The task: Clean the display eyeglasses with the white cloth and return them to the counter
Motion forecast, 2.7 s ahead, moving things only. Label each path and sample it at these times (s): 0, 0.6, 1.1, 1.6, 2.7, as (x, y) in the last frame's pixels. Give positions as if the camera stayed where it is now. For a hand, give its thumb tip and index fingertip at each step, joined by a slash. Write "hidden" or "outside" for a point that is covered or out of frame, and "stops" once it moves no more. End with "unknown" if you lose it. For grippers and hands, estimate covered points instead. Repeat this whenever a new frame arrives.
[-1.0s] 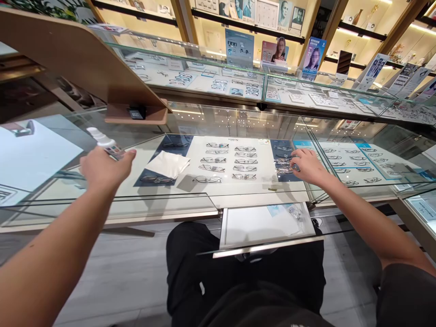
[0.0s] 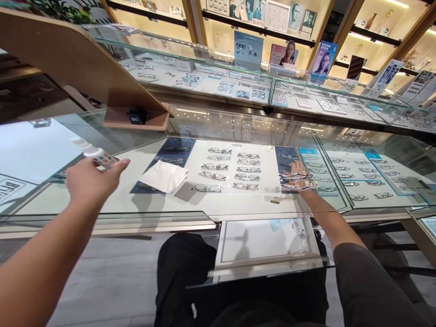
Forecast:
small white spray bottle: (93, 153) (96, 153) (107, 149) (109, 147) (110, 147)
dark-framed eyeglasses: hidden hidden (255, 187) (250, 197) (291, 161)
left hand: (127, 161)/(114, 167) (128, 160)/(114, 166) (133, 156)/(122, 161) stops

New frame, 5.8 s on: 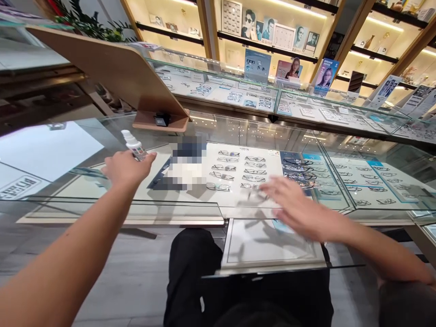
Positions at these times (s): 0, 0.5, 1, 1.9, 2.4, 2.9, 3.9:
black thin-rimmed eyeglasses: (255, 193) (295, 150) (294, 154) (297, 156) stops
pinkish metal eyeglasses: (253, 186) (253, 186) (253, 186) (252, 186) (252, 182) (246, 233) (258, 176)
right hand: (271, 210)/(256, 198) (297, 152)/(294, 155) (296, 153)/(295, 157) (255, 188)/(254, 185) (256, 183)/(254, 182) (257, 234)/(255, 233) (264, 179)/(262, 178)

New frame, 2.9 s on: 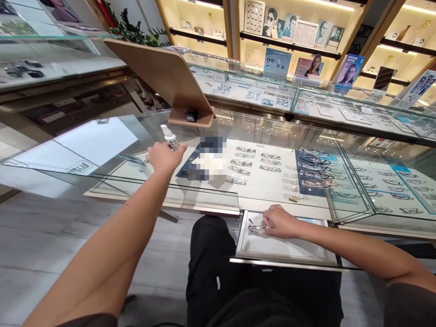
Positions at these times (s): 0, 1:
pinkish metal eyeglasses: (260, 226) (273, 173)
right hand: (269, 229)/(268, 227) (278, 176)/(277, 175)

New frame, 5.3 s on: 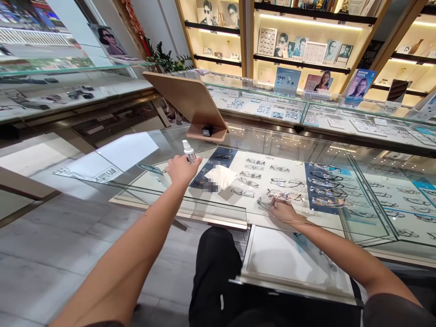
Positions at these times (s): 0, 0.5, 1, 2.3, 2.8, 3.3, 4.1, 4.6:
dark wire-frame eyeglasses: (268, 203) (269, 212) (279, 166) (286, 174) stops
light metal-frame eyeglasses: hidden hidden hidden hidden hidden (273, 200) (273, 200) (286, 161)
left hand: (200, 158)/(194, 161) (201, 156)/(196, 159) (201, 156)/(194, 158) (198, 158)/(192, 162) (196, 159)/(190, 164) (200, 158)/(195, 162) (191, 156)/(190, 154) (195, 156)/(192, 158)
right hand: (270, 207)/(269, 203) (284, 216)/(273, 207) (285, 164)/(279, 160) (267, 197)/(268, 197) unknown

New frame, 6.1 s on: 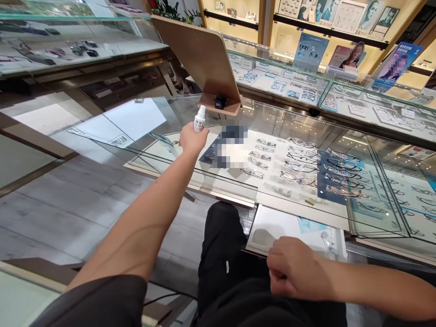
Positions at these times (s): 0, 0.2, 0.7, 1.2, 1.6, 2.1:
white display case drawer: (296, 234) (298, 235) (301, 234) (308, 232) stops
small metal lock piece: (310, 202) (310, 202) (310, 202) (316, 204) (303, 201) (273, 204)
left hand: (205, 131)/(202, 131) (203, 130)/(201, 131) (206, 129)/(197, 129) (209, 134)/(194, 125) (209, 138)/(185, 120) (273, 205)/(275, 207)
right hand: (272, 271)/(279, 279) (281, 279)/(285, 288) (305, 228)/(306, 235) (308, 197)/(306, 202) (299, 200)/(298, 204) (277, 205)/(277, 212)

